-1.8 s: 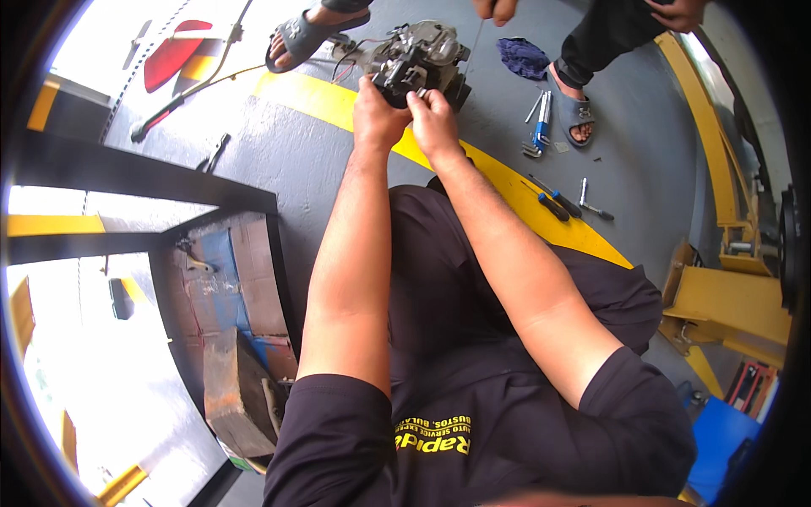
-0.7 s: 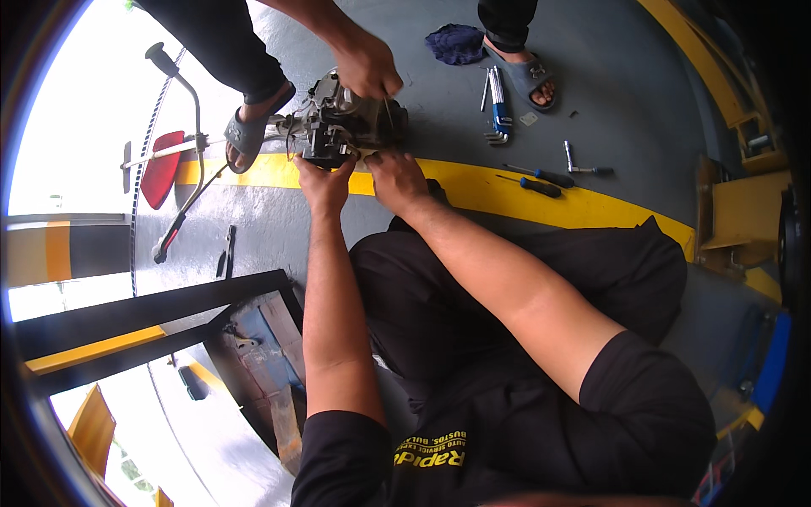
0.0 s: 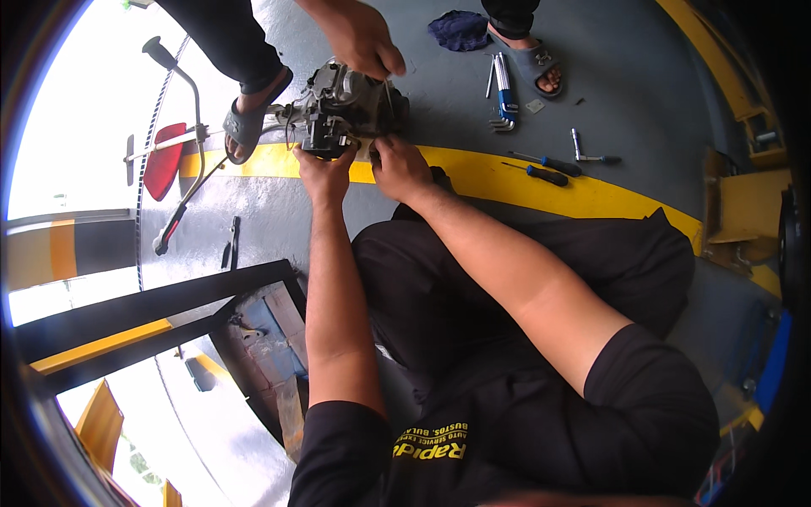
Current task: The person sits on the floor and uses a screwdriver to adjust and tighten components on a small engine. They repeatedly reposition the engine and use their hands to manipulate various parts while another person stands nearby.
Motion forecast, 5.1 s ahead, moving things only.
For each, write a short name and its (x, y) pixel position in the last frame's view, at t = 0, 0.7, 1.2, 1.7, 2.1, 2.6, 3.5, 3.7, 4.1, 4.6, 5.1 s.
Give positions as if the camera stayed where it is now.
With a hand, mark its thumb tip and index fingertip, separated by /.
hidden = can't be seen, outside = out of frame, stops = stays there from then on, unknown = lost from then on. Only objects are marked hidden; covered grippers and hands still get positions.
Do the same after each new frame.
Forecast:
left hand: (356, 145)/(312, 140) (356, 144)/(304, 142) (356, 142)/(311, 141) (323, 138)/(308, 132) (316, 134)/(316, 130) (315, 121)/(321, 128) (318, 141)/(324, 134) (317, 154)/(321, 134) (321, 150)/(322, 133) (313, 138)/(321, 134) (320, 134)/(326, 135)

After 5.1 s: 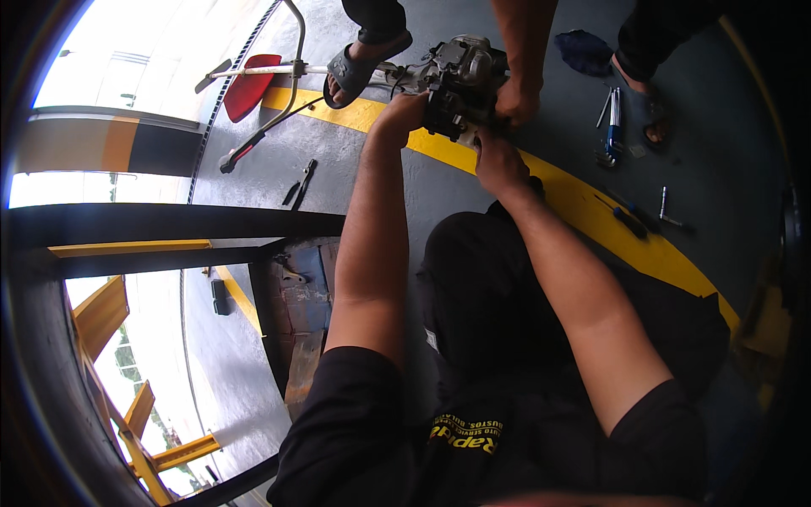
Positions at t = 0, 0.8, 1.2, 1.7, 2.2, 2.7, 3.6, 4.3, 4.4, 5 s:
right hand: (477, 145)/(479, 132) (478, 145)/(479, 133) (474, 145)/(478, 133) (473, 144)/(477, 132) (476, 151)/(474, 136) (477, 146)/(471, 131) (475, 135)/(468, 112) (474, 139)/(467, 108) (472, 139)/(467, 111) (475, 143)/(467, 124)

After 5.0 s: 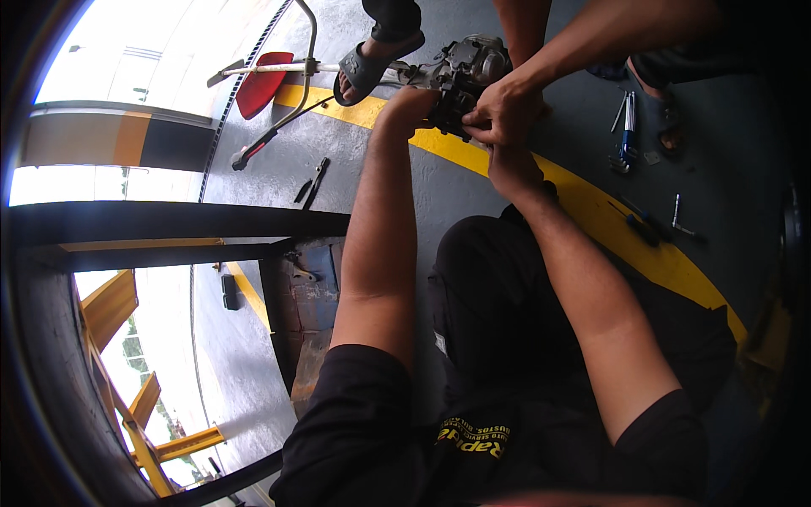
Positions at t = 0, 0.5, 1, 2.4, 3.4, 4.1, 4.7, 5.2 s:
left hand: (437, 120)/(442, 104) (426, 121)/(437, 107) (440, 115)/(441, 97) (440, 101)/(443, 100) stops

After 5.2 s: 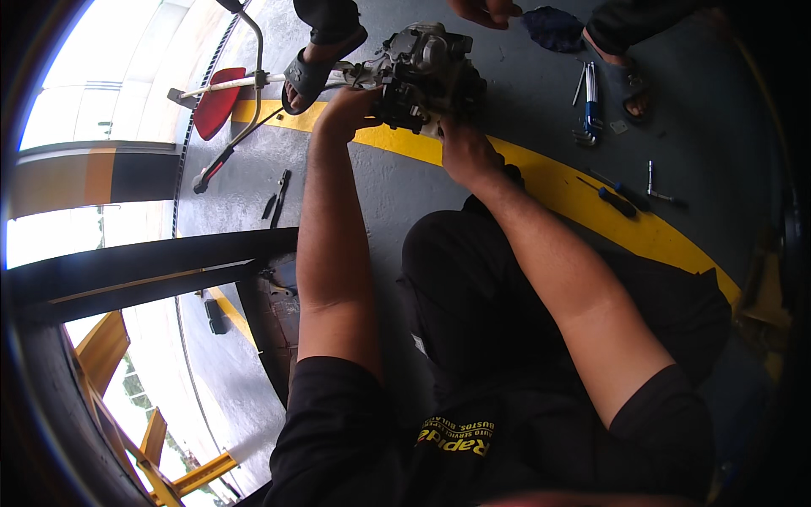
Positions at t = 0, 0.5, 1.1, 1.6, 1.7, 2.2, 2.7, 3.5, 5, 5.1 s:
left hand: (387, 91)/(387, 98) (382, 93)/(385, 98) (376, 105)/(384, 96) (374, 125)/(380, 108) (374, 127)/(381, 108) (376, 128)/(381, 106) (371, 126)/(375, 111) (374, 102)/(381, 106) (385, 92)/(391, 100) (390, 92)/(395, 98)
right hand: (446, 135)/(441, 114) (446, 132)/(437, 109) (445, 138)/(441, 120) (445, 141)/(438, 121) (444, 140)/(438, 121) (439, 135)/(423, 116) (452, 138)/(435, 124) (447, 138)/(432, 121) (451, 144)/(454, 132) (445, 124)/(449, 128)

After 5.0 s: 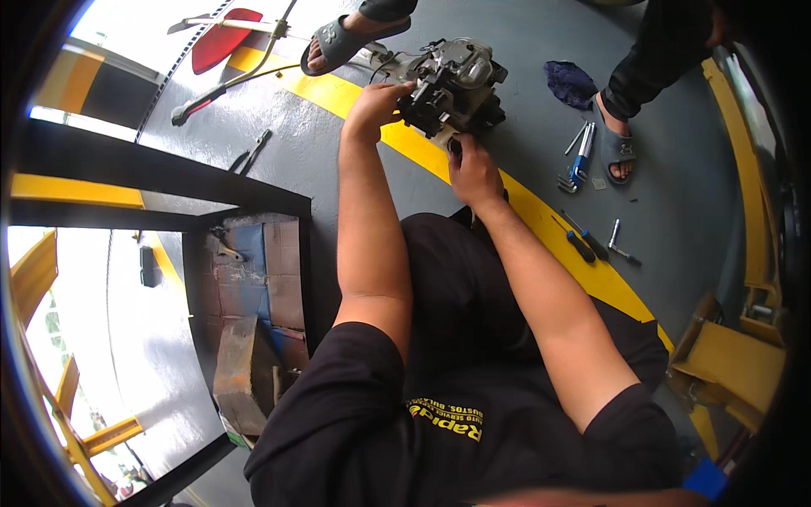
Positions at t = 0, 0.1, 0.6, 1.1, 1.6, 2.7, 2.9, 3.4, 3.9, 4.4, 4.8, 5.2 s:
blue and black handled screwdriver: (585, 236) (585, 236) (585, 236) (585, 236) (585, 236) (585, 236) (581, 232) (591, 229) (478, 116) (476, 122) (480, 128) (483, 140)
left hand: (413, 83)/(411, 92) (417, 85)/(415, 91) (422, 81)/(417, 87) (419, 78)/(415, 86) (415, 89)/(402, 88) (398, 78)/(400, 82) (408, 77)/(404, 82) (435, 106)/(411, 92) (439, 118)/(401, 85) (442, 113)/(410, 81) stops
right hand: (451, 150)/(457, 141) (455, 131)/(456, 136) (450, 113)/(440, 122) (447, 112)/(440, 119) (467, 136)/(468, 137) (521, 173)/(522, 172) (580, 236)/(582, 226) (583, 231)/(585, 220) (474, 122)/(473, 113) (473, 127)/(471, 114) (478, 135)/(475, 123) (477, 147)/(478, 135)

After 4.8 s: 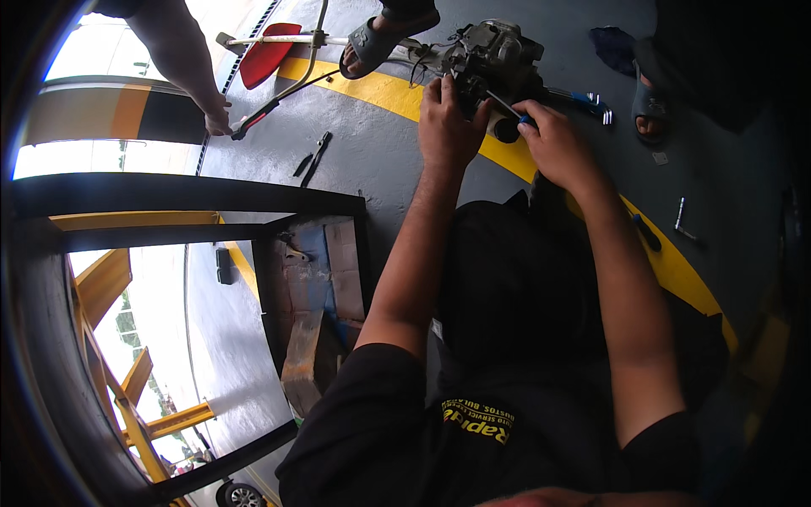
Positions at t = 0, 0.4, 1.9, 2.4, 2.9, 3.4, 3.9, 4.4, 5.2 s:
blue and black handled screwdriver: (521, 117) (526, 128) (509, 108) (510, 107) (508, 101) (506, 90) stops
right hand: (521, 124)/(518, 111) (523, 137)/(523, 123) (511, 118)/(508, 103) (513, 115)/(512, 96) (518, 110)/(521, 97) (525, 102)/(516, 88) (518, 98)/(518, 83) (514, 93)/(514, 78) (518, 97)/(520, 91)

